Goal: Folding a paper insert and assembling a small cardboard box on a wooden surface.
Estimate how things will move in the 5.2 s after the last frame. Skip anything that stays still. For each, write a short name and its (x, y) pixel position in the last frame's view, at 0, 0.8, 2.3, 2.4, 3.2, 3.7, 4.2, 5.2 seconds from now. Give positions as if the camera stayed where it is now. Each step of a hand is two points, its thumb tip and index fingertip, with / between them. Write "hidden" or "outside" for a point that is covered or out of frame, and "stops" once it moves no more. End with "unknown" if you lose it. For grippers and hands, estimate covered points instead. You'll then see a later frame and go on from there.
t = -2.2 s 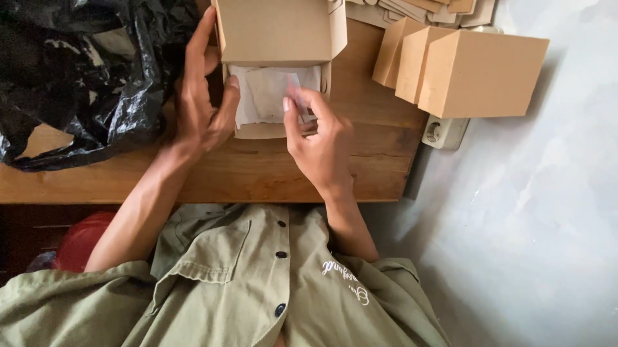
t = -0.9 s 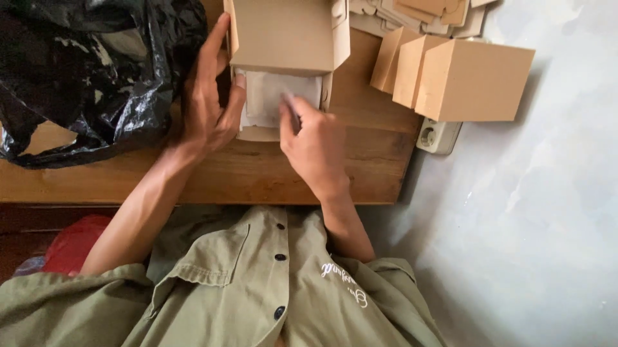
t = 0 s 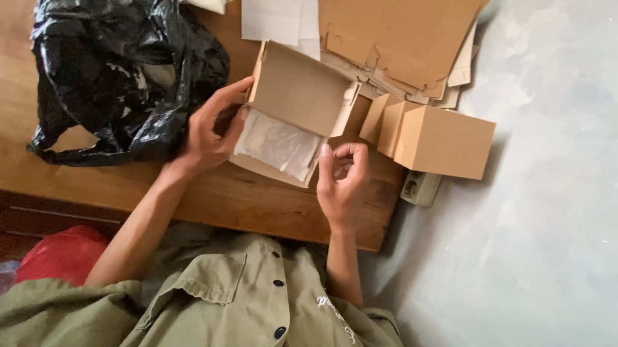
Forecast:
small brown cardboard box: (295, 114) (298, 114) (258, 118) (259, 119) (285, 146) (287, 145) (447, 140) (471, 149)
left hand: (244, 108)/(254, 78) (262, 169)/(230, 105) (268, 168)/(231, 108) (274, 172)/(229, 112) (275, 165)/(278, 127) (274, 173)/(277, 118) (440, 182)/(451, 108) (359, 58)/(374, 35)
right hand: (326, 148)/(334, 155) (345, 138)/(344, 123) (280, 170)/(290, 144) (281, 167)/(288, 147) (307, 159)/(321, 132) (338, 167)/(349, 139) (325, 163)/(326, 155) (330, 150)/(323, 143)

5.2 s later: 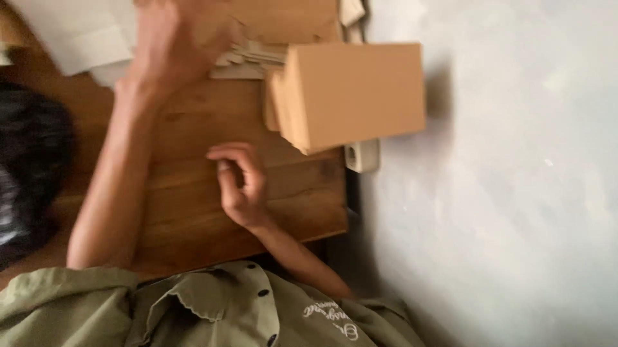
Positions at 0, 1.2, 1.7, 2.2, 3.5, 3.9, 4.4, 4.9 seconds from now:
flat die-cut cardboard box blank: (270, 19) (270, 19) (66, 246) (219, 203) (200, 171) (215, 191) (204, 196) (209, 187)
left hand: (222, 40)/(224, 5) outside/(11, 17) outside (145, 193)/(141, 173) (221, 213)/(199, 189) (234, 242)/(209, 225) (213, 251)/(182, 214) (247, 237)/(222, 198)
right hand: (225, 162)/(212, 158) (223, 161)/(206, 162) (206, 253)/(252, 201) (277, 223)/(280, 207) (229, 253)/(227, 225) (239, 233)/(236, 209) (192, 244)/(193, 205) (258, 216)/(256, 192)

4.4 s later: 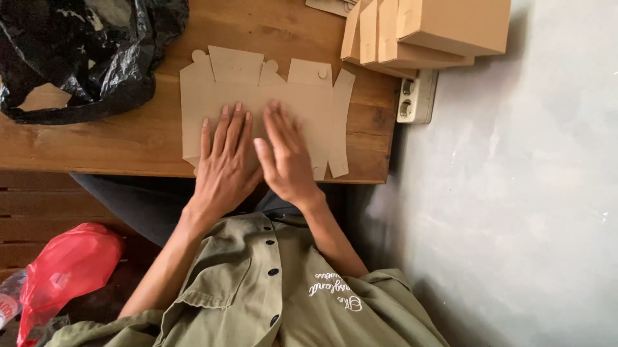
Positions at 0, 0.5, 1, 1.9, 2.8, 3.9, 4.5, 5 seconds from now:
flat die-cut cardboard box blank: (265, 114) (264, 114) (264, 114) (261, 119) (269, 118) (251, 127) (247, 120) (245, 115)
left hand: (266, 163)/(250, 116) (297, 159)/(287, 111) (267, 141)/(255, 102) (223, 129)/(205, 88) (284, 141)/(277, 105) (260, 137)/(246, 99) (307, 147)/(311, 113) (308, 147)/(309, 109)
right hand: (258, 141)/(264, 106) (313, 137)/(317, 113) (318, 136)/(318, 115) (230, 148)/(228, 109) (322, 135)/(331, 114) (322, 157)/(316, 138) (317, 150)/(319, 142) (315, 151)/(325, 154)

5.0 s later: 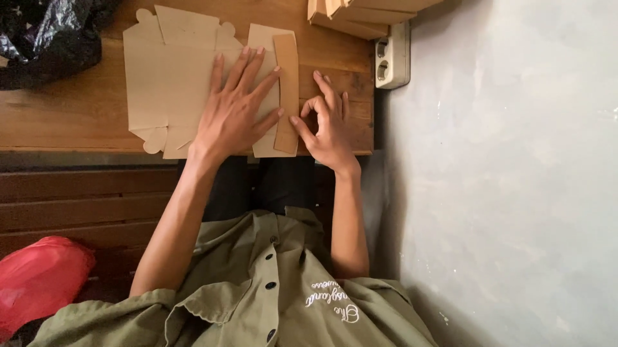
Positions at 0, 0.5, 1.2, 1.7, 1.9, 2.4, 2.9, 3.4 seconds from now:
right hand: (292, 117)/(304, 120) (295, 66)/(308, 66) (293, 116)/(299, 101) (293, 120)/(299, 101) (293, 115)/(301, 97) (294, 60)/(313, 66) (292, 117)/(303, 114) (290, 100)/(304, 95)

